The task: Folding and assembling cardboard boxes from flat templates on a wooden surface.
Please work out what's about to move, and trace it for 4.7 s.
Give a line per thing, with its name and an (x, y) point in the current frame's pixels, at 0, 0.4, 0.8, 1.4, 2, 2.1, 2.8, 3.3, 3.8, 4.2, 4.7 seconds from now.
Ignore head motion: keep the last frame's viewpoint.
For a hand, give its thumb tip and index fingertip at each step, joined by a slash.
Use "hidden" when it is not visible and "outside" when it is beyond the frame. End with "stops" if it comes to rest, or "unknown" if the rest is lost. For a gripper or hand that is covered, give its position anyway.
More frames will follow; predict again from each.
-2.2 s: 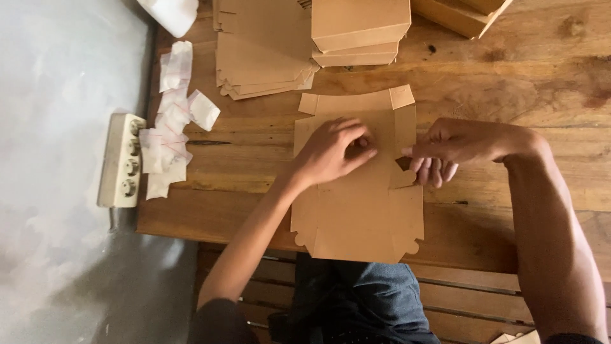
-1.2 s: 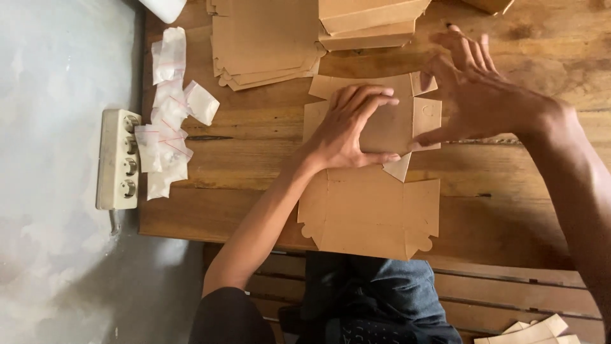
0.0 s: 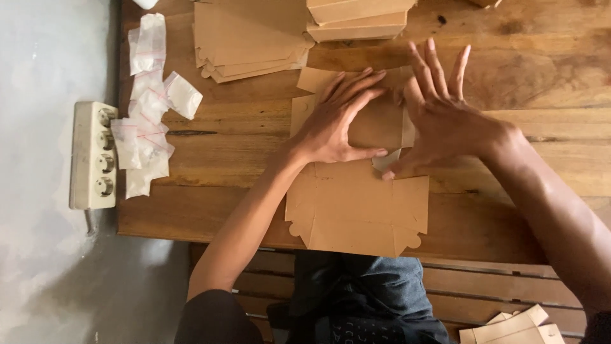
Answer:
right hand: (385, 186)/(417, 108) (400, 154)/(426, 79) (384, 183)/(412, 97) (405, 152)/(433, 66) (388, 173)/(411, 66) (385, 187)/(403, 83) (405, 151)/(431, 70) (384, 187)/(402, 82) (401, 155)/(438, 74) (402, 154)/(424, 66) (385, 184)/(387, 71)

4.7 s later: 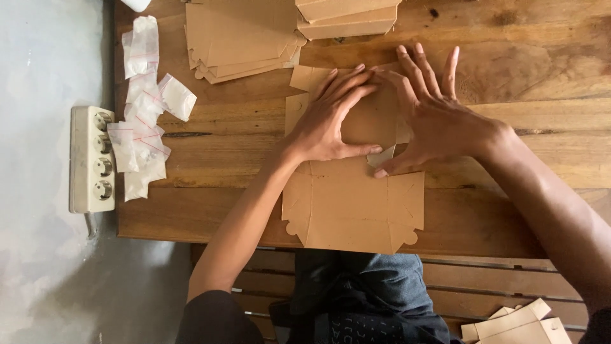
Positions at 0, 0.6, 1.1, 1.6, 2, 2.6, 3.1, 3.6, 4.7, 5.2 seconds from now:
left hand: (382, 152)/(379, 85) (328, 103)/(326, 63) (302, 184)/(278, 167) (283, 175)/(285, 174) (303, 173)/(301, 164) (305, 155)/(278, 109) (313, 164)/(314, 75) (326, 179)/(312, 78) (314, 141)/(311, 83) (307, 135)/(309, 84)
right hand: (379, 181)/(378, 67) (388, 156)/(382, 79) (370, 155)/(327, 140) (364, 155)/(326, 139) (343, 171)/(312, 140) (342, 179)/(310, 158) (343, 174)/(313, 156) (339, 170)/(310, 151) (297, 167)/(323, 124) (295, 151)/(326, 105)

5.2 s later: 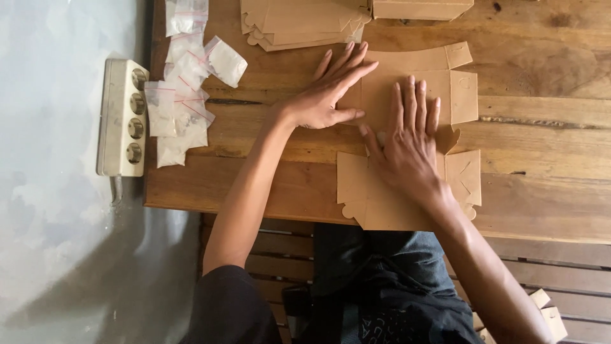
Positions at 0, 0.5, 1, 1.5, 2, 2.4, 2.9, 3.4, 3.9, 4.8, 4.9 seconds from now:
left hand: (362, 115)/(377, 62) (362, 115)/(377, 64) (361, 111)/(376, 63) (360, 110)/(377, 63) (362, 110)/(376, 64) (362, 111)/(378, 66) (364, 112)/(376, 65) (362, 111)/(376, 64) (382, 126)/(378, 58) (395, 136)/(397, 61) (403, 141)/(407, 70)
right hand: (363, 127)/(399, 83) (370, 146)/(408, 103) (367, 134)/(405, 90) (368, 137)/(403, 93) (368, 130)/(399, 85) (372, 160)/(405, 114) (357, 122)/(393, 77) (371, 142)/(402, 102) (388, 164)/(409, 121) (495, 189)/(497, 169) (496, 191)/(497, 172)

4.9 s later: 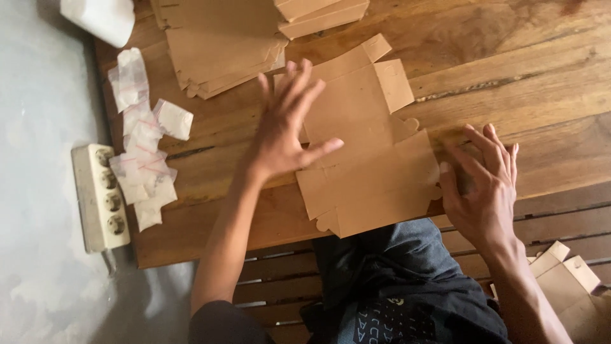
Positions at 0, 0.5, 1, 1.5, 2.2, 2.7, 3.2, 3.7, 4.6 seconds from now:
flat brown cardboard box template: (353, 141) (357, 142) (360, 140) (356, 144) (381, 147) (361, 145) (370, 144) (377, 150) (367, 166)
left hand: (341, 147)/(324, 82) (391, 192)/(387, 123) (379, 178)/(382, 115) (318, 125)/(348, 106) (265, 145)/(302, 121) (307, 118)/(320, 131) (327, 131)/(325, 126) (361, 157)/(347, 113) (390, 202)/(388, 131)
right hand: (446, 169)/(442, 149) (444, 177)/(437, 160) (412, 240)/(407, 185) (399, 238)/(399, 208) (489, 152)/(470, 154) (415, 58)/(406, 45) (441, 180)/(440, 164) (432, 186)/(428, 167) (425, 178)/(427, 161)

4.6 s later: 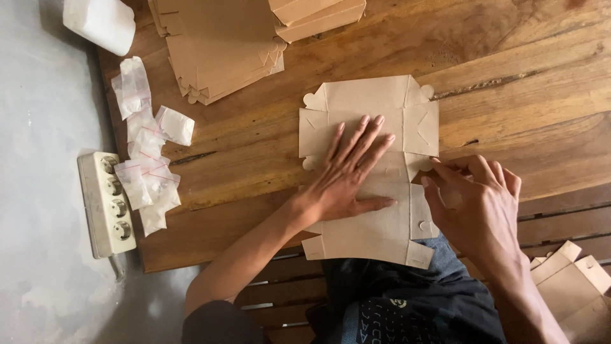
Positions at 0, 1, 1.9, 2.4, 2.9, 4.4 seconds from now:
flat brown cardboard box template: (368, 170) (352, 155) stops
left hand: (393, 206)/(388, 135) (382, 190)/(371, 140) (387, 185)/(381, 148) (369, 152)/(359, 108) stops
right hand: (427, 182)/(429, 165) (380, 179)/(382, 149) (400, 108)/(389, 100) (386, 128)/(394, 94) (363, 107)/(400, 59) (360, 79)/(400, 26)

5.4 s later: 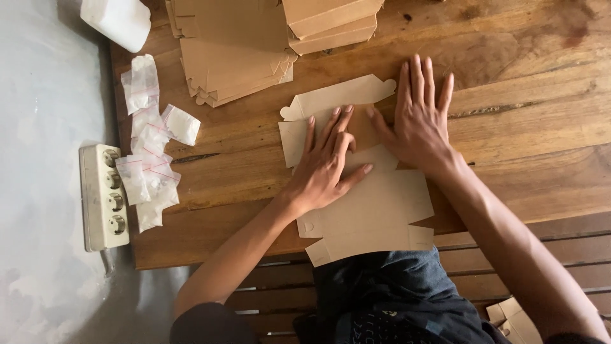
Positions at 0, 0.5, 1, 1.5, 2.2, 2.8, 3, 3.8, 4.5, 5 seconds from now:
left hand: (372, 167)/(352, 152) (371, 167)/(351, 153) (371, 166)/(352, 152) (370, 166)/(352, 152) (372, 166)/(352, 152) (370, 167)/(352, 152) (370, 167)/(351, 153) (303, 121)/(285, 114) (287, 118)/(278, 121) (321, 140)/(323, 114)
right hand: (369, 109)/(406, 61) (374, 128)/(408, 77) (374, 136)/(408, 92) (369, 110)/(404, 68) (372, 141)/(406, 98) (365, 119)/(401, 77) (371, 140)/(405, 98) (380, 128)/(368, 60) (340, 123)/(323, 92) (335, 123)/(328, 82)

